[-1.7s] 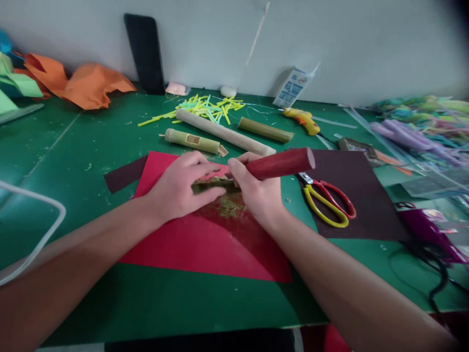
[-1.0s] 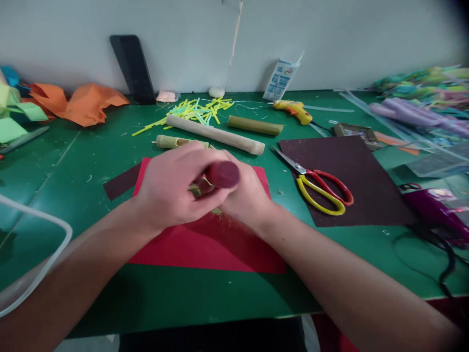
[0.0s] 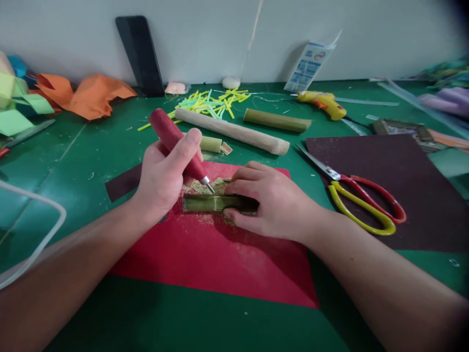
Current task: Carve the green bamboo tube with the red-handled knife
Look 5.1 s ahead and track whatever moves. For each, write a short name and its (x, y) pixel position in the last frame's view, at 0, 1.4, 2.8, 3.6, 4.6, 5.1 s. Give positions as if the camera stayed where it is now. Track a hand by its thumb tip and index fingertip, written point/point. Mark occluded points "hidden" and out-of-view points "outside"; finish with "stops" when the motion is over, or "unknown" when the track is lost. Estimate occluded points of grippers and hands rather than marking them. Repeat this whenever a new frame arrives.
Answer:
red-handled carving knife: (182, 151) (170, 160) (179, 161) (177, 162) (175, 157) (185, 168)
short dark green bamboo tube with score marks: (218, 203) (218, 196) (216, 198) (215, 195) (213, 197) (217, 203)
left hand: (200, 126)/(201, 163) (208, 156)/(211, 163) (213, 167)/(210, 177) (209, 166)/(210, 177) (211, 163)/(207, 178) (222, 175)/(219, 189)
right hand: (228, 209)/(225, 200) (225, 199)/(226, 193) (216, 205)/(218, 197) (215, 199)/(220, 197) (219, 205)/(221, 197) (231, 207)/(221, 199)

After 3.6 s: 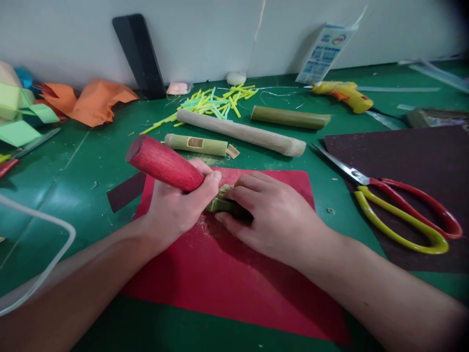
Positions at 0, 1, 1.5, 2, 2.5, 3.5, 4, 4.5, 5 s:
red-handled carving knife: (177, 172) (175, 167) (186, 180) (178, 197) (180, 186) (177, 194) (178, 197) (187, 194) (189, 201)
short dark green bamboo tube with score marks: (221, 205) (219, 207) (223, 215) (229, 215) (226, 214) (225, 217) (225, 216) (227, 216) (230, 215)
left hand: (213, 175)/(215, 188) (215, 173)/(211, 189) (228, 186)/(225, 202) (223, 202)/(226, 215) (226, 191)/(226, 207) (224, 196)/(223, 210) (228, 200)/(226, 212) (236, 198)/(239, 201) (233, 204)/(241, 207)
right hand: (220, 210)/(226, 208) (225, 217)/(228, 207) (239, 219)/(228, 209) (232, 220)/(228, 211) (230, 219)/(230, 210) (228, 225)/(227, 211) (232, 223)/(229, 208) (233, 218)/(242, 210) (232, 218)/(243, 210)

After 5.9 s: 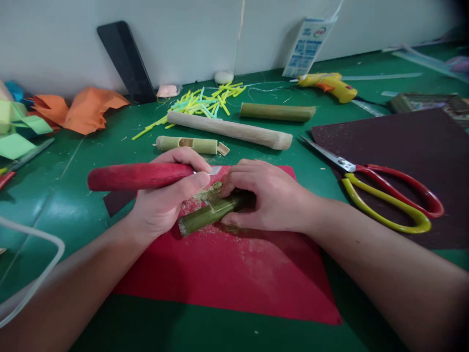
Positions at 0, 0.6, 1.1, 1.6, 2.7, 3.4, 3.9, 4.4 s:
red-handled carving knife: (155, 176) (159, 177) (147, 160) (189, 167) (187, 176) (185, 179) (178, 177) (185, 183)
left hand: (209, 172)/(207, 174) (209, 168)/(197, 166) (191, 149)/(200, 171) (230, 177)/(220, 194) (229, 192)/(225, 203) (225, 191)/(218, 207) (214, 190)/(210, 206) (230, 194)/(226, 202)

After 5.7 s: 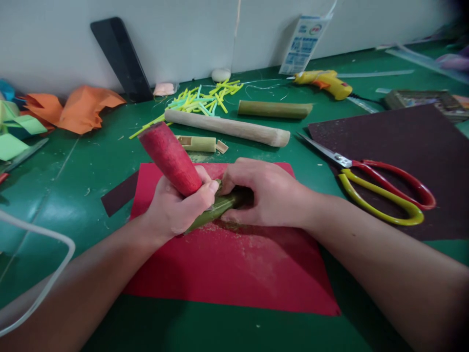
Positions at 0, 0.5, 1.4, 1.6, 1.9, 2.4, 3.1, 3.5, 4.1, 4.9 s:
red-handled carving knife: (180, 169) (172, 165) (186, 168) (190, 171) (174, 163) (167, 159) (183, 151) (182, 151) (188, 158) (184, 162)
left hand: (214, 183)/(211, 200) (208, 177)/(204, 193) (221, 188)/(215, 201) (223, 189)/(215, 205) (210, 176)/(205, 192) (207, 160)/(201, 188) (215, 159)/(201, 185) (214, 161)/(198, 189) (211, 167)/(195, 189) (207, 177)/(189, 194)
right hand: (224, 214)/(227, 200) (219, 214)/(228, 201) (221, 213)/(229, 201) (220, 213)/(227, 201) (221, 213)/(229, 201) (226, 211)/(222, 199) (222, 205)/(226, 200) (224, 205)/(226, 202) (216, 211)/(221, 209) (217, 211)/(223, 211)

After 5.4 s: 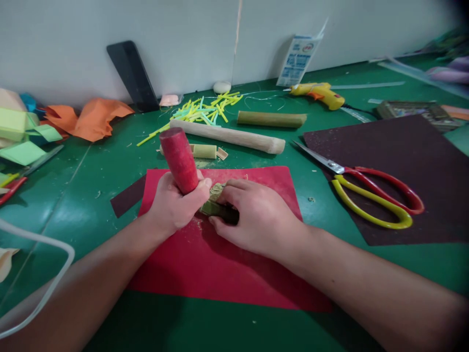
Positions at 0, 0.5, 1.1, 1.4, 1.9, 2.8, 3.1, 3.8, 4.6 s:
red-handled carving knife: (184, 170) (189, 174) (174, 167) (175, 160) (205, 155) (267, 164) (280, 154) (272, 161) (273, 168)
short dark green bamboo tube with score marks: (210, 208) (211, 210) (214, 204) (204, 205) (207, 214) (224, 205) (226, 200) stops
left hand: (209, 184)/(192, 200) (210, 187)/(191, 203) (197, 160)/(206, 189) (201, 157)/(209, 162) (215, 166)/(214, 174) (211, 209)/(213, 201) (219, 206)/(216, 196) (219, 205)/(218, 193) (220, 207)/(212, 196)
right hand: (217, 214)/(224, 213) (217, 214)/(221, 213) (223, 209)/(226, 204) (206, 199)/(211, 184) (212, 188)/(209, 173) (219, 165)/(227, 181) (232, 143)/(237, 172) (230, 163)/(238, 162) (227, 172)/(237, 179)

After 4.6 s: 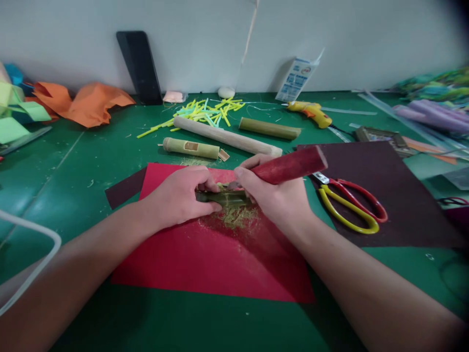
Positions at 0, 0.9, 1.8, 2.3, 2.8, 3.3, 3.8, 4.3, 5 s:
red-handled carving knife: (277, 171) (270, 171) (268, 170) (269, 168) (263, 167) (276, 163) (267, 165) (265, 163) (264, 166)
left hand: (221, 204)/(213, 194) (219, 204)/(214, 196) (218, 204)/(214, 196) (220, 202)/(218, 196) (223, 201)/(221, 192) (224, 201)/(218, 194) (222, 199)/(221, 191) (223, 199)/(221, 193) (224, 202)/(225, 195)
right hand: (234, 171)/(243, 179) (229, 173)/(236, 182) (229, 173)/(233, 183) (229, 172)/(239, 183) (226, 170)/(238, 181) (234, 173)/(239, 183) (227, 170)/(231, 177) (230, 173)/(232, 183) (227, 177)/(233, 187)

